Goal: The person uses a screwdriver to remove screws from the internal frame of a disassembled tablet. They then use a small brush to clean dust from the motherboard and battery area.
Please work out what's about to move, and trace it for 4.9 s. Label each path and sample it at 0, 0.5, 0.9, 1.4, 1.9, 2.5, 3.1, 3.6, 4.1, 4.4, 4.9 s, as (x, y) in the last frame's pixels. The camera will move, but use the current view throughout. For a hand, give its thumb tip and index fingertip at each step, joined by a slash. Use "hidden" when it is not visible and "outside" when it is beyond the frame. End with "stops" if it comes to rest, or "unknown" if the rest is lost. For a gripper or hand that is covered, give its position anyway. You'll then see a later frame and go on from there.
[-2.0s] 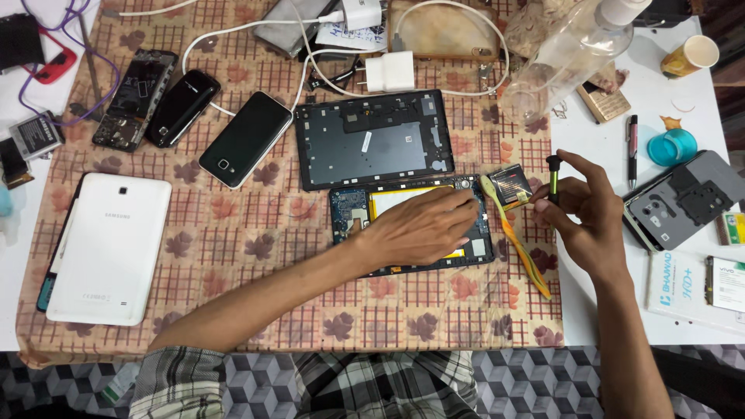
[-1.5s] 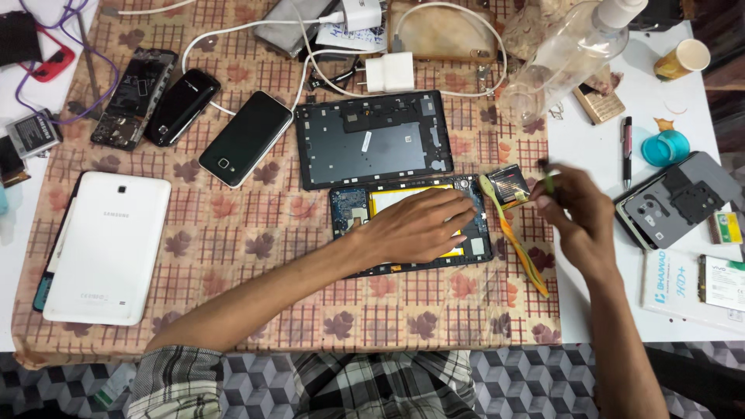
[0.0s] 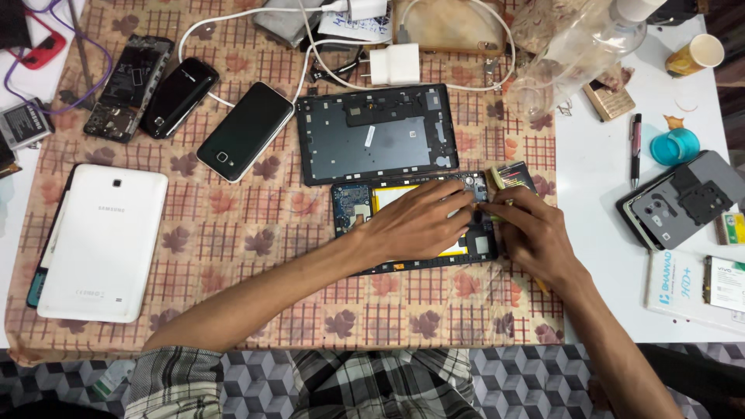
green and black precision screwdriver: (498, 212) (496, 217) (511, 214) (558, 196) stops
yellow toothbrush: (518, 233) (518, 233) (525, 231) (565, 225) stops
left hand: (456, 232)/(457, 216) (460, 231)/(462, 209) (458, 231)/(464, 207) (456, 235)/(462, 216) (456, 235)/(469, 209) (457, 233)/(477, 210) (456, 233)/(470, 207) stops
right hand: (514, 224)/(485, 205) (510, 233)/(484, 211) (518, 224)/(498, 203) (562, 203)/(560, 178) (555, 198)/(559, 180) (549, 196)/(554, 186) stops

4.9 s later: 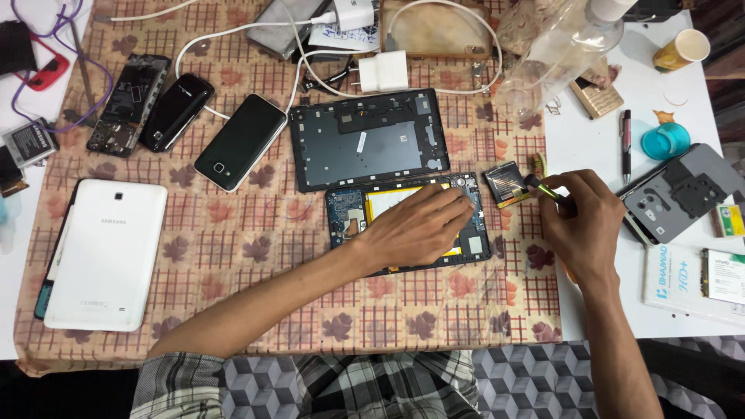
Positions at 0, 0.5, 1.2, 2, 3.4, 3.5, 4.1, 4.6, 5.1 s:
left hand: (454, 230)/(464, 207) (450, 236)/(463, 211) (455, 232)/(473, 218) (453, 231)/(467, 212) (450, 234)/(454, 221) (452, 233)/(453, 223) (453, 229)/(471, 209) (452, 234)/(467, 207) (452, 231)/(463, 206)

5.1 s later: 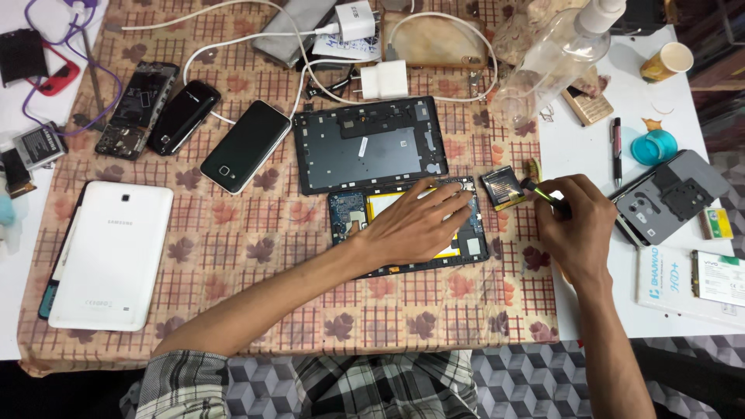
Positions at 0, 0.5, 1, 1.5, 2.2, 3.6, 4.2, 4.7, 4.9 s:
green and black precision screwdriver: (545, 197) (559, 188) (615, 212) (605, 204) (603, 205) (609, 208) (603, 209) stops
black plastic motherboard cover: (376, 120) (376, 120) (376, 120) (376, 120) (373, 118) (457, 227) (460, 225) stops
left hand: (450, 233)/(460, 209) (463, 245)/(459, 217) (424, 189)/(413, 185) (345, 136)/(347, 114) (352, 131)/(347, 125) (450, 248)/(458, 222) (457, 257)/(447, 204) (463, 265)/(462, 203) (467, 272)/(457, 205)
right hand: (537, 197)/(539, 189) (551, 190)/(553, 191) (600, 188)/(597, 184) (599, 195)/(591, 179) (594, 196)/(588, 183) (604, 200)/(590, 196) (598, 198)/(587, 196) stops

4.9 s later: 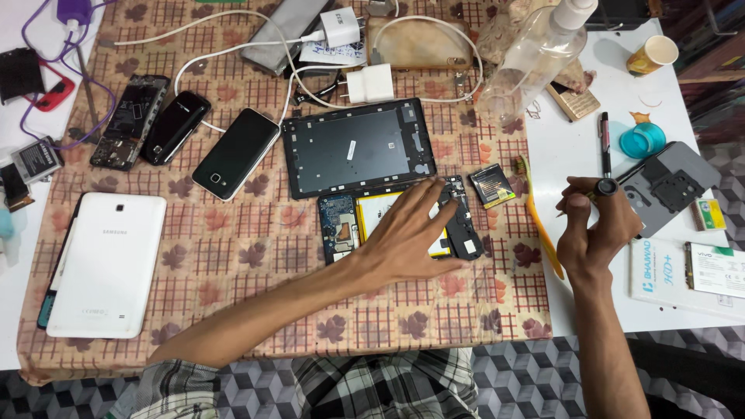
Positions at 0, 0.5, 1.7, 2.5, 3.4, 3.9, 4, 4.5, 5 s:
left hand: (460, 265)/(449, 200) (444, 267)/(456, 204) (465, 258)/(458, 202) (458, 264)/(457, 203) (447, 199)/(450, 181) (460, 264)/(445, 189) (461, 267)/(448, 194) (455, 266)/(454, 189) (459, 266)/(463, 191)

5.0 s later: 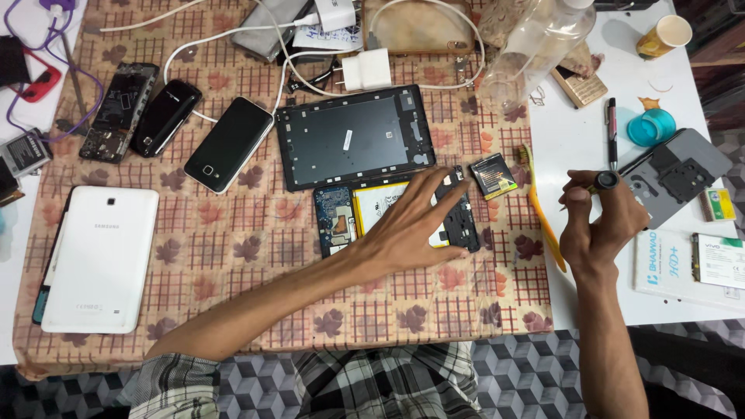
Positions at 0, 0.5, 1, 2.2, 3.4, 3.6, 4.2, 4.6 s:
green and black precision screwdriver: (590, 189) (588, 188) (586, 188) (588, 190) (580, 193) (585, 194) (506, 151) (501, 153)
left hand: (461, 258)/(464, 181) (461, 257)/(458, 202) (458, 254)/(459, 196) (451, 231)/(444, 177) (458, 255)/(453, 188) (463, 254)/(453, 191) (462, 250)/(455, 200) (462, 246)/(454, 197)
right hand: (577, 175)/(572, 181) (576, 176)/(571, 181) (575, 177)/(570, 182) (577, 177)/(572, 180) (568, 181)/(565, 184) (572, 190)/(563, 184) (495, 155)/(490, 148) (490, 154)/(486, 150)

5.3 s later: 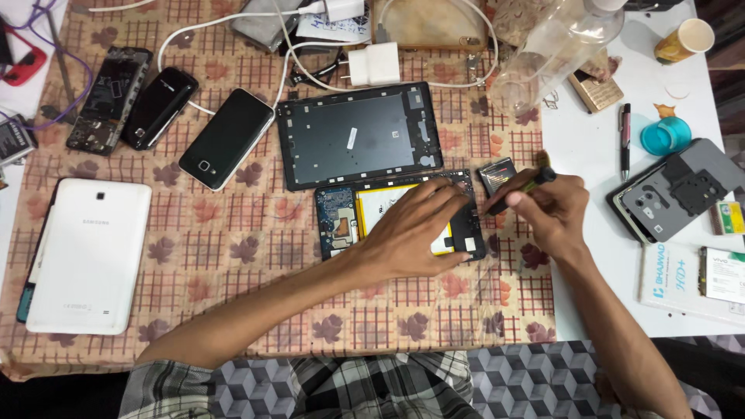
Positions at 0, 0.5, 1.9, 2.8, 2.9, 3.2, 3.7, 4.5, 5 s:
green and black precision screwdriver: (521, 190) (518, 205) (538, 234) (569, 190) (565, 191) (564, 191) (565, 192) (549, 183) (396, 144)
left hand: (459, 258)/(460, 197) (465, 254)/(464, 200) (464, 251)/(461, 200) (465, 250)/(463, 210) (466, 250)/(463, 209) (440, 246)/(481, 223) (462, 255)/(471, 250) (456, 262)/(474, 259) (462, 265)/(463, 256)
right hand: (512, 194)/(505, 189) (502, 215)/(498, 211) (519, 236)/(514, 236) (542, 199)/(597, 159) (541, 200)/(604, 160) (542, 200)/(610, 165) (542, 202)/(613, 166) (530, 192)/(596, 165) (389, 156)/(406, 113)

